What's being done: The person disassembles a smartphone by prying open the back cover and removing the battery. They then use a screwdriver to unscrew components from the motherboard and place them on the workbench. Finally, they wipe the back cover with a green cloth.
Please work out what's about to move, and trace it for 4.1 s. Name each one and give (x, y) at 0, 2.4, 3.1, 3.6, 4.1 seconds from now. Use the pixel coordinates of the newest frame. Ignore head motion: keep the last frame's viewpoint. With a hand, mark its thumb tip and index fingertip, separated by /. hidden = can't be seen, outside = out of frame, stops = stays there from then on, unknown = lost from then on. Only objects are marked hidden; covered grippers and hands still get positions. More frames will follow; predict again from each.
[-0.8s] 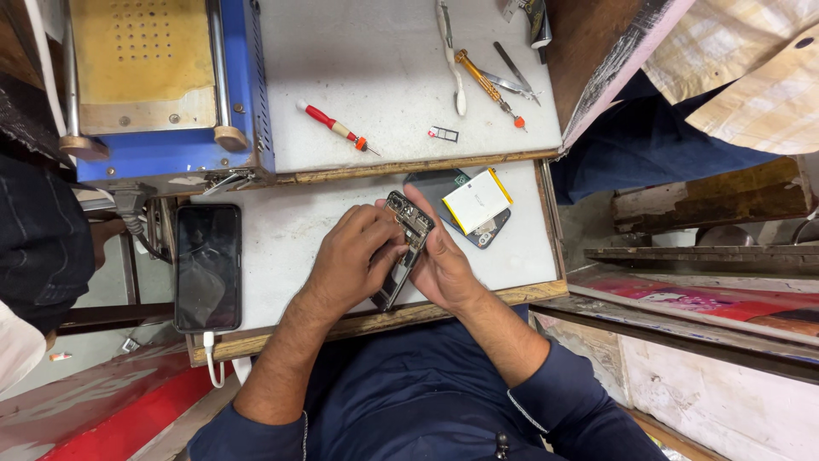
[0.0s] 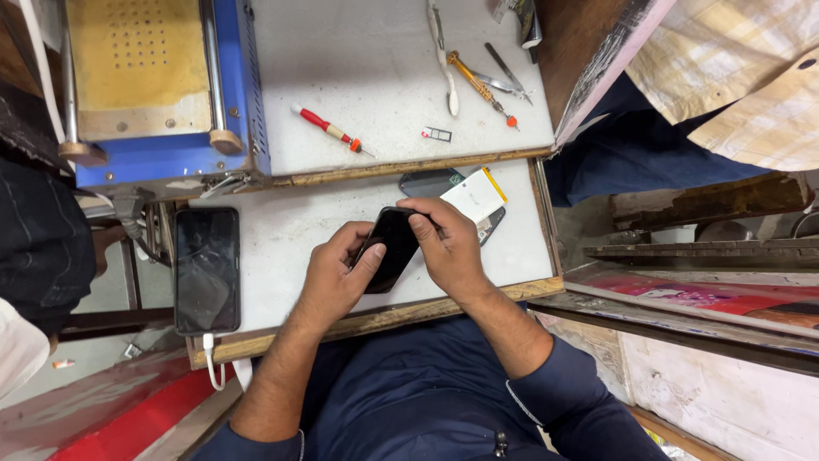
green plastic pry card: hidden hidden hidden (256, 184) (297, 282)
right hand: (411, 218)/(403, 205) (395, 238)/(385, 210) (398, 237)/(386, 211) (386, 234)/(390, 208) (392, 215)/(384, 205)

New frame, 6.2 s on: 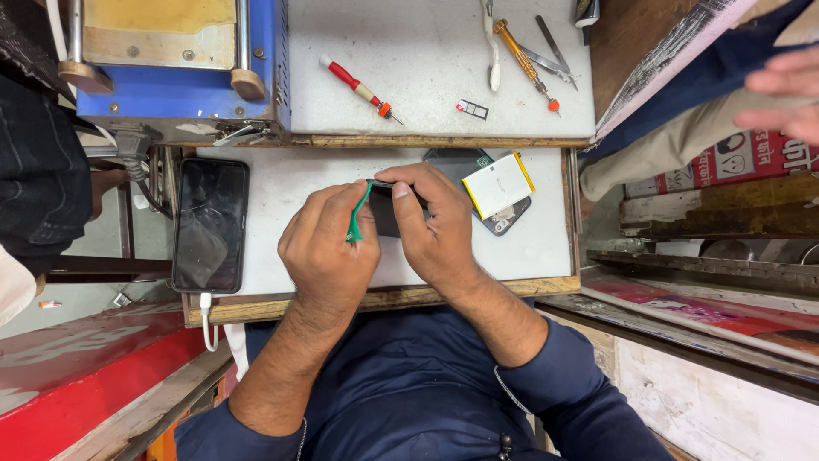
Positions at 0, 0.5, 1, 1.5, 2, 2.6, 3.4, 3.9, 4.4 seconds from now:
black smartphone without back cover: (385, 209) (383, 210) (391, 207) (390, 210) (404, 183) (402, 192) (397, 198) stops
green plastic pry card: (357, 218) (343, 218) (352, 225) (313, 215) (294, 223) (297, 197) (318, 209) (335, 197) (330, 204)
left hand: (362, 198)/(360, 183) (364, 195)/(358, 185) (367, 211)/(365, 204) (328, 204)/(317, 201) (311, 218)/(308, 220) (321, 199)/(318, 187) (331, 195)/(327, 183) (358, 175)/(350, 161) (357, 176)/(350, 165)
right hand: (399, 185)/(386, 178) (400, 187)/(386, 180) (410, 181)/(394, 175) (408, 183)/(395, 177) (431, 148)/(414, 127) (457, 156)/(412, 146) (443, 169)/(411, 160) stops

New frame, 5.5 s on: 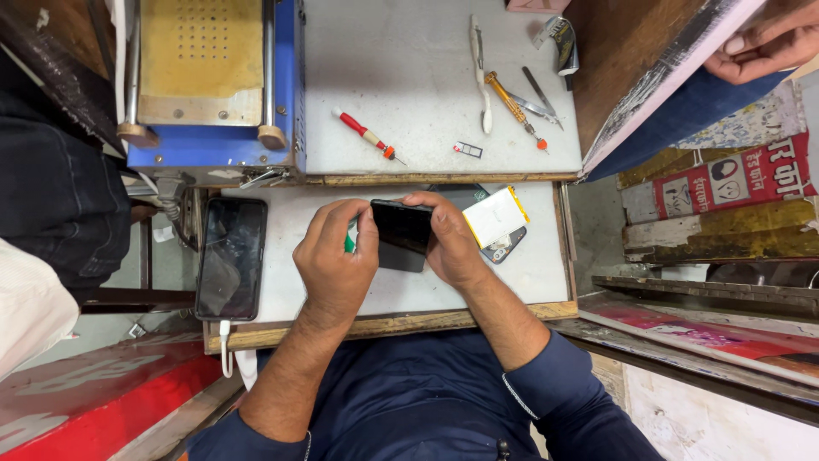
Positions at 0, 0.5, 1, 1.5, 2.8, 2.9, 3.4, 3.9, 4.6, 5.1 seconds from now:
green plastic pry card: (351, 238) (348, 234) (348, 244) (351, 247) (355, 269) (351, 263) (341, 250) (345, 256) (385, 252) (418, 255)
left hand: (367, 210)/(360, 202) (369, 211)/(362, 205) (367, 222)/(360, 219) (368, 229)/(363, 226) (368, 254)/(364, 251) (364, 245)/(359, 242) (368, 223)/(359, 218) (358, 228)/(356, 216) (377, 226)/(386, 218) (409, 230)/(415, 224)
right hand: (442, 212)/(409, 203) (443, 212)/(411, 203) (442, 215)/(408, 207) (441, 210)/(409, 204) (437, 220)/(405, 214) (437, 221)/(404, 215) (435, 224)/(401, 219) stops

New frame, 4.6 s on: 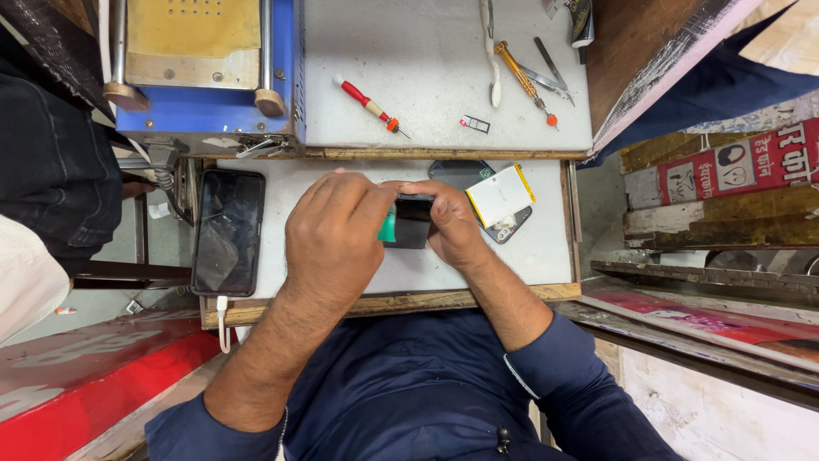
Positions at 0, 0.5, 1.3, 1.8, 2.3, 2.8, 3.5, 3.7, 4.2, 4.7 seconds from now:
black smartphone without back cover: (408, 219) hidden hidden (390, 214) (393, 226) (394, 222) (392, 232) (391, 229) (389, 229) (383, 228)
green plastic pry card: (388, 227) (422, 231) (409, 230) (342, 219) (335, 242) (333, 263) (334, 254) (338, 288) (351, 281) (347, 278)
left hand: (380, 201)/(390, 191) (413, 205)/(420, 198) (396, 210)/(404, 199) (339, 211)/(352, 193) (363, 223)/(360, 214) (367, 244)/(365, 235) (339, 261)/(318, 255) (356, 266)/(336, 262) (361, 260)/(350, 255) (357, 260)/(346, 252)
right hand: (439, 202)/(403, 191) (442, 205)/(401, 196) (416, 218)/(389, 210) (416, 204)/(390, 187) (382, 242)/(403, 208) (367, 247)/(393, 223) (370, 258)/(396, 218) (371, 259)/(394, 219) (378, 261)/(391, 218) (377, 263)/(383, 221)

